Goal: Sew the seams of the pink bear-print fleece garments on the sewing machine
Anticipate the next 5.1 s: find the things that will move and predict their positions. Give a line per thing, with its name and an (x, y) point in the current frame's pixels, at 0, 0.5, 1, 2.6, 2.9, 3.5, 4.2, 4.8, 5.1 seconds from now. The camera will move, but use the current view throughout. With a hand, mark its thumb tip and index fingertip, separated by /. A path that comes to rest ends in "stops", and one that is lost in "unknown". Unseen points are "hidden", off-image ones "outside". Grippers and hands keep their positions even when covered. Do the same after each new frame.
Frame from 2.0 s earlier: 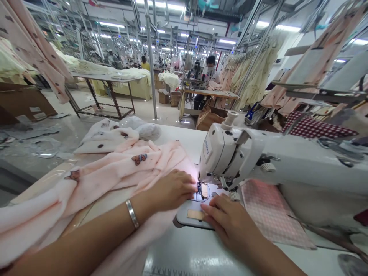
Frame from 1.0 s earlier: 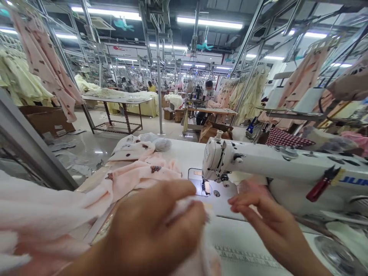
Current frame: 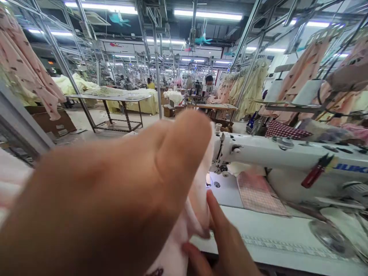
pink bear-print fleece garment: (187, 215) (156, 193) (155, 191) (153, 212) (154, 206) (158, 201) (161, 195) (161, 192) (163, 192)
right hand: (187, 242)/(210, 190) (220, 236)/(215, 231) (200, 240)/(208, 236) (216, 272)/(205, 268) (220, 242)/(211, 246) (217, 254)/(210, 260) (212, 241)/(205, 245) (214, 242)/(208, 250) (218, 235)/(212, 237)

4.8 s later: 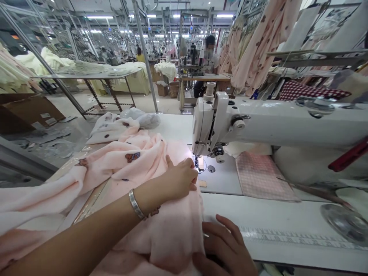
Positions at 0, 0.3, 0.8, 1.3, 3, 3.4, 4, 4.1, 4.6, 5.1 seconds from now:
pink bear-print fleece garment: (135, 188) (137, 188) (132, 191) (124, 173) (128, 166) (122, 180) (111, 178) (113, 177) (123, 175) (128, 177)
left hand: (192, 185)/(191, 186) (195, 179)/(193, 180) (195, 180)/(196, 183) (192, 182)/(197, 170) (189, 173)/(193, 160) unknown
right hand: (200, 252)/(193, 257) (207, 241)/(199, 241) (207, 242)/(198, 240) (203, 204)/(194, 208) (190, 178)/(184, 173) (124, 196)/(123, 183) (194, 207)/(199, 208) (191, 203)/(198, 207) (201, 192)/(198, 182) (204, 186)/(201, 183)

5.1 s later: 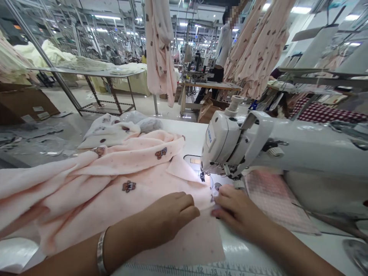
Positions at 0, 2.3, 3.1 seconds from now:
pink bear-print fleece garment: (124, 195) (136, 194) (138, 188)
right hand: (212, 210)/(208, 205) (219, 183)/(222, 187) (212, 202)/(210, 183)

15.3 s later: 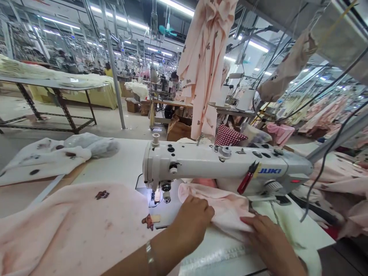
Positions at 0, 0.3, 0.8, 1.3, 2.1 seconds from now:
large pink bear-print fleece panel: (86, 230) (86, 230) (32, 250) (57, 244) (57, 244)
small pink bear-print fleece piece: (224, 211) (179, 256) (184, 252) (216, 236) (252, 218)
small pink bear-print fleece piece: (207, 192) (207, 192) (207, 192) (215, 209) (128, 266)
left hand: (206, 219)/(209, 220) (124, 254)/(134, 231) (105, 250)/(117, 222) (188, 209)/(197, 207) (119, 223)/(123, 225)
right hand: (247, 232)/(240, 222) (222, 250)/(215, 228) (197, 207)/(197, 199) unknown

